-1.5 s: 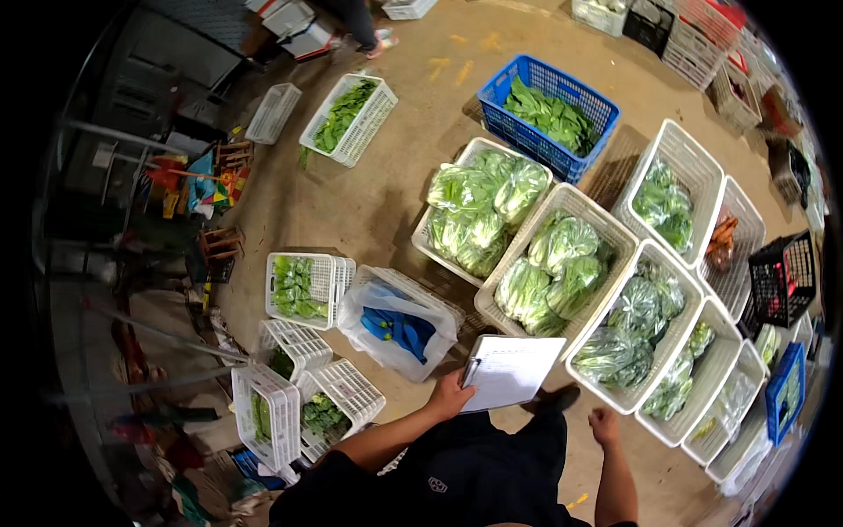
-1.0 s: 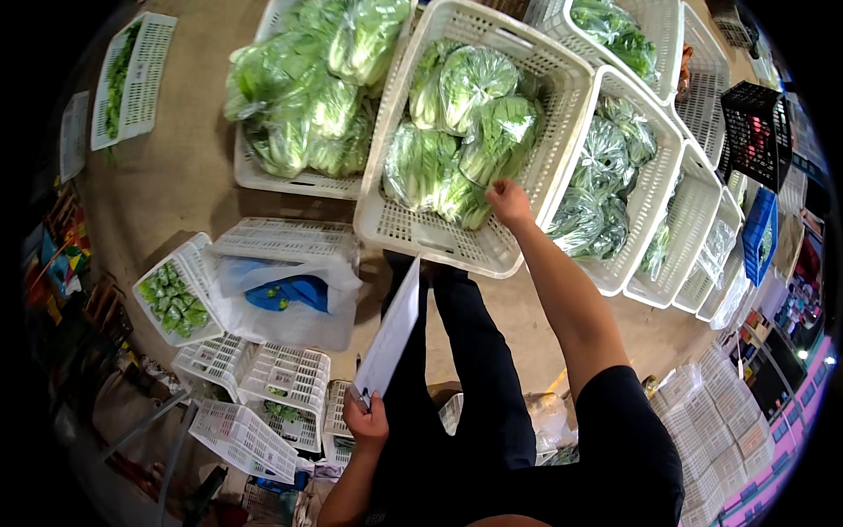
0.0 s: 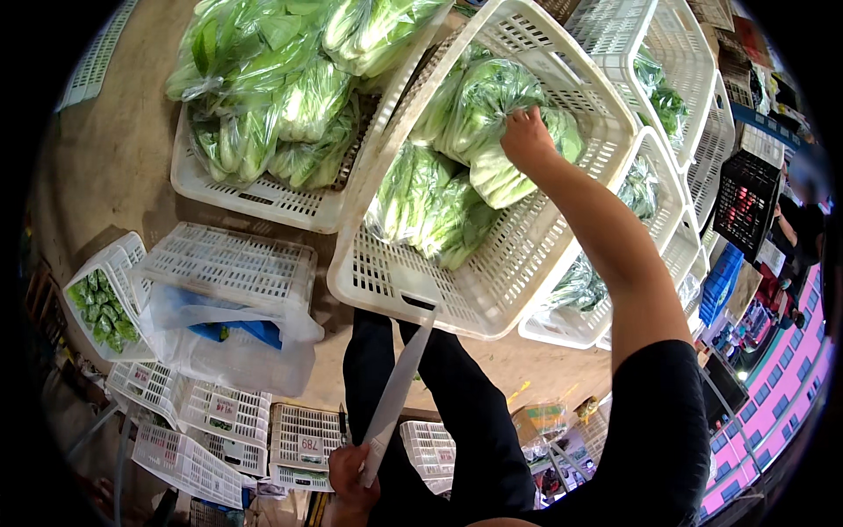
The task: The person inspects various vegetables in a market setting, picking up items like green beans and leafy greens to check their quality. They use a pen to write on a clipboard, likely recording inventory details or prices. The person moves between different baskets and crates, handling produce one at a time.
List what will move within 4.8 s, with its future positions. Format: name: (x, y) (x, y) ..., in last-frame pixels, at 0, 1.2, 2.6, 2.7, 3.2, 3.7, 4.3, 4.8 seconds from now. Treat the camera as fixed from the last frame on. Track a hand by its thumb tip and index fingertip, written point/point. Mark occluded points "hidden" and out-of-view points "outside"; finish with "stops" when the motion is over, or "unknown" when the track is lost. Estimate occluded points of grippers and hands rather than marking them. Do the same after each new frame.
clipboard with paper and pen: (396, 395) (363, 424) (515, 482) (516, 481) (504, 492) (491, 490) (481, 492) (477, 494)
plump bag of pale leafy greens: (490, 105) (523, 171) (440, 493) (434, 487) (441, 487) (451, 477) (457, 469) (442, 450)
left hand: (366, 461)/(364, 449) (333, 502)/(324, 494) (517, 523)/(525, 515) (517, 522)/(525, 515) outside/(510, 522) (489, 525)/(497, 518) outside/(485, 522) outside
right hand: (520, 147)/(518, 142) (540, 253)/(533, 244) (427, 503)/(429, 502) (419, 497)/(423, 496) (431, 496)/(433, 497) (444, 488)/(443, 487) (455, 476)/(452, 473) (442, 454)/(440, 452)

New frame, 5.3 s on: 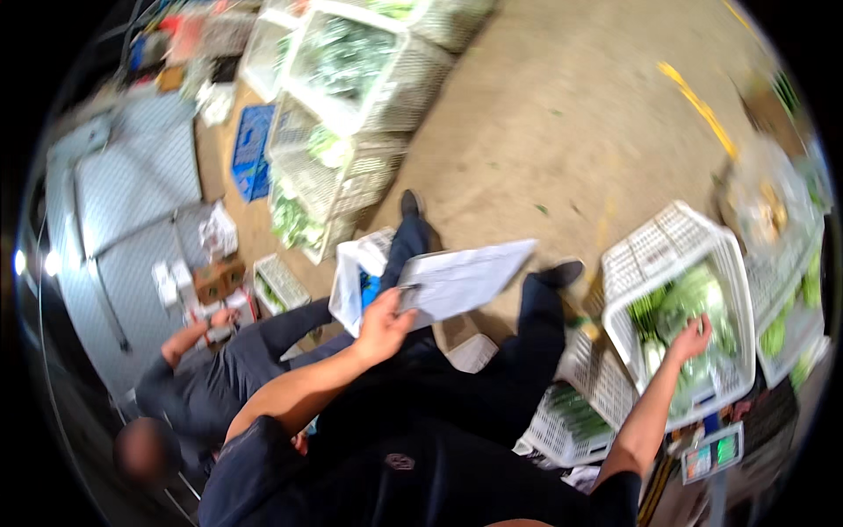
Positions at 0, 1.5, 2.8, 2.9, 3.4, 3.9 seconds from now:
clipboard with paper and pen: (461, 281) (342, 217) (289, 246) (275, 244) (212, 178) (218, 173)
long bag of leafy greens: hidden hidden (209, 172) (197, 186) (127, 238) (182, 325)
left hand: (413, 310)/(406, 303) (333, 252)/(347, 253) (273, 270)/(280, 260) (257, 264)/(263, 255) (198, 184)/(201, 179) (199, 184)/(201, 182)
right hand: (696, 318)/(703, 314) (378, 173)/(376, 168) (230, 187)/(230, 184) (214, 199)/(216, 196) (138, 227)/(141, 224) (199, 314)/(204, 312)

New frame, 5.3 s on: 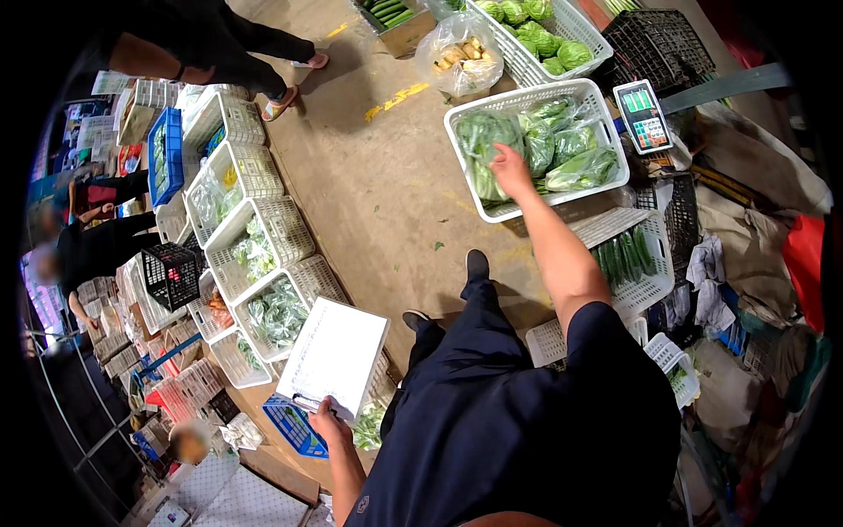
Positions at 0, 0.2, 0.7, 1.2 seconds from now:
clipboard with paper and pen: (333, 357) (331, 339) (344, 268) (399, 283)
left hand: (326, 401)/(318, 395) (323, 386)/(317, 381) (318, 337)/(322, 317) (353, 345)/(355, 322)
right hand: (488, 165)/(489, 152) (455, 215)/(453, 204) (368, 333)/(362, 320) (400, 314)/(392, 289)

